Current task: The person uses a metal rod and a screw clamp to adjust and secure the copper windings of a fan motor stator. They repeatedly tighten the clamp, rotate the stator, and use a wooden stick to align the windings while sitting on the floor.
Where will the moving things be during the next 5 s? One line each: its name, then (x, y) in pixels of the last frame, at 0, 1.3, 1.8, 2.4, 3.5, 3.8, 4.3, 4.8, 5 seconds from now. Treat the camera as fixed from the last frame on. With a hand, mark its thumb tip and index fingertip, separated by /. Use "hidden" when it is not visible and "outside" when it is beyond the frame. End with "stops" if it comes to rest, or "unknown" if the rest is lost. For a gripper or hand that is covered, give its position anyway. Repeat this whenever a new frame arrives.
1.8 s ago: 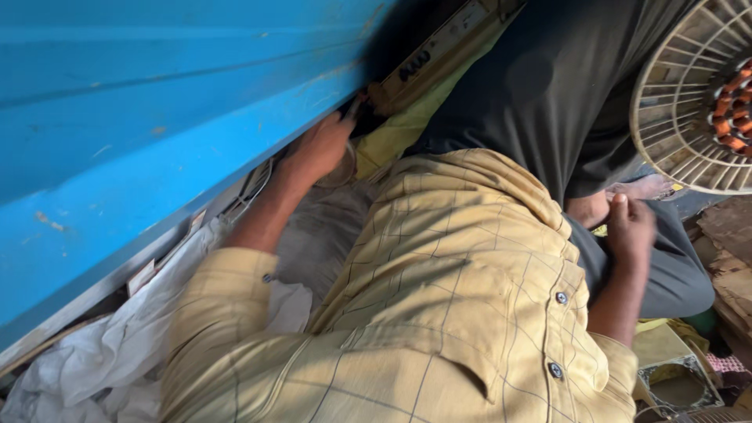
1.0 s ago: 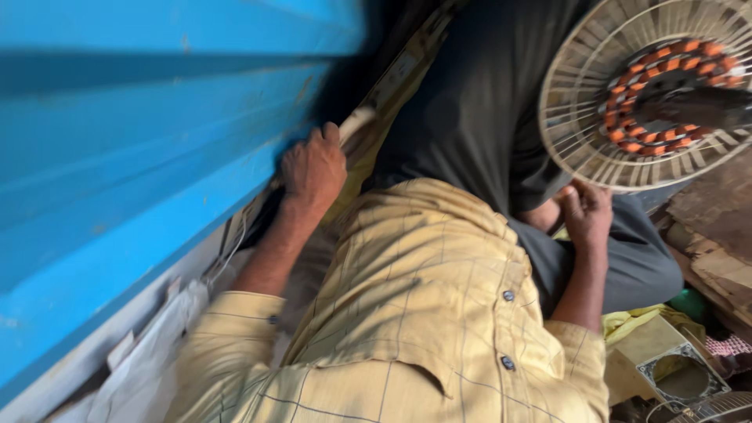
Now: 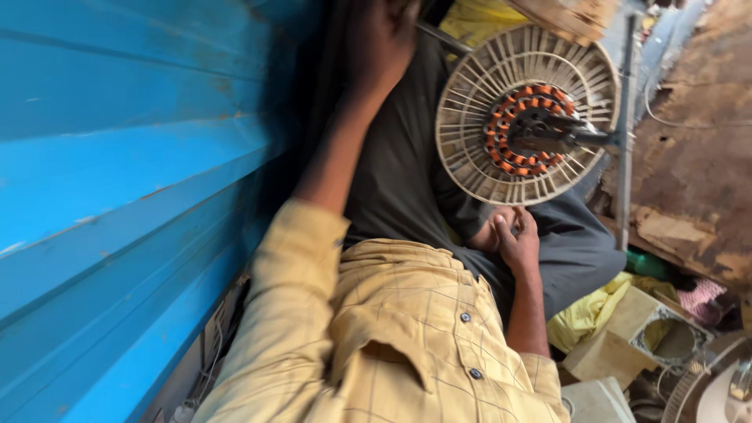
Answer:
metal screw clamp puller with T-handle: (566, 134) (566, 134) (566, 134) (549, 145) (503, 111) (449, 58) (466, 75) (446, 59) (449, 61)
round green jar lid: hidden hidden hidden (476, 345) (447, 324) (443, 323) (434, 315) hidden hidden
right hand: (495, 208)/(515, 193) (480, 201)/(501, 182) (482, 200)/(497, 191) (509, 293)/(490, 277) (428, 302)/(424, 319) (438, 312)/(442, 325) (423, 313)/(434, 321) (410, 321)/(403, 308) (382, 340)/(381, 336)

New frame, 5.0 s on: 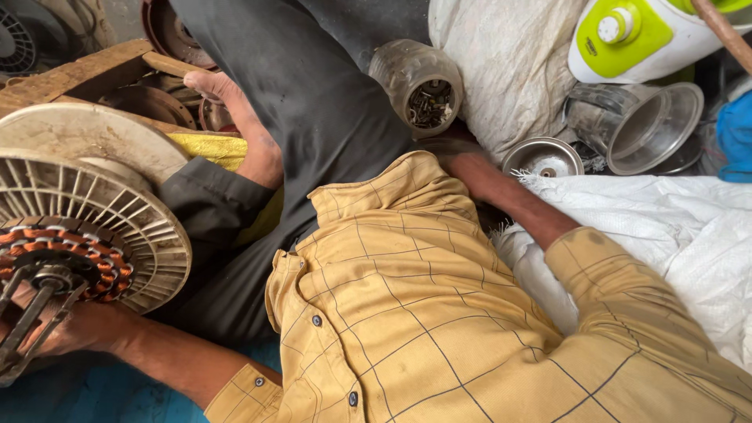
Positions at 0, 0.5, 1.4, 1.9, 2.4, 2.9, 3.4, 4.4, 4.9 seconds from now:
metal screw clamp puller with T-handle: (29, 320) (30, 319) (23, 322) (34, 310) (36, 307) (42, 309) (45, 308) (55, 315) (60, 305)
left hand: (21, 290)/outside (17, 287)/outside (14, 291)/outside (15, 295)/(12, 289) (24, 280)/(4, 277) (24, 290)/(6, 291) (30, 285)/(19, 275) (43, 286)/(60, 285) (30, 329)/(31, 316)
right hand: (443, 180)/(441, 173) (440, 186)/(442, 175) (444, 106)/(444, 105) (439, 113)/(441, 105) (424, 69)/(428, 66) (424, 74)/(436, 73) (411, 80)/(421, 83) (410, 86)/(416, 94) (433, 119)/(436, 122)

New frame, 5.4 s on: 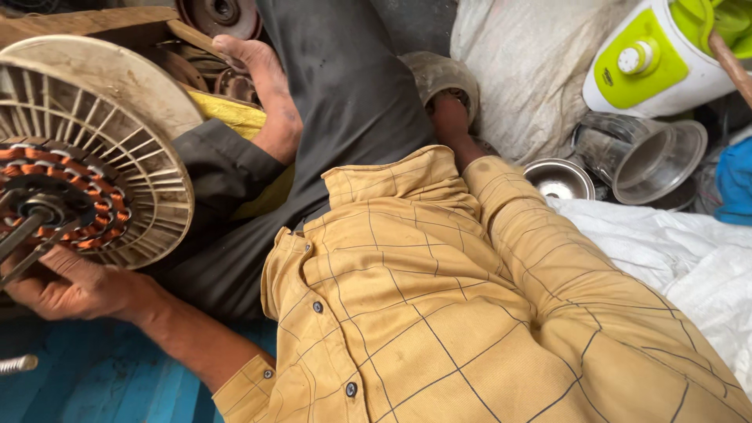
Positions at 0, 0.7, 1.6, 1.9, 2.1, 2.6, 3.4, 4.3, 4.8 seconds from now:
metal screw clamp puller with T-handle: (23, 235) (40, 227) (40, 227) (40, 227) (40, 227) (40, 227) (31, 73) hidden hidden
round green jar lid: hidden hidden hidden hidden (461, 116) (441, 101) stops
small metal bolt: hidden hidden hidden hidden hidden (411, 53) (26, 196) hidden hidden
left hand: (38, 246)/(14, 236) (91, 293)/(57, 296) (266, 220)/(253, 214) (261, 217)/(248, 211) (260, 221)/(247, 215) (285, 219)/(260, 203) (55, 208)/(32, 206) (70, 171)/(27, 177) unknown
right hand: (423, 101)/(427, 97) (470, 113)/(469, 113) (471, 207)/(477, 202) (471, 154)/(469, 137) (452, 102)/(443, 85) (424, 53)/(404, 40) (106, 114)/(25, 76) unknown

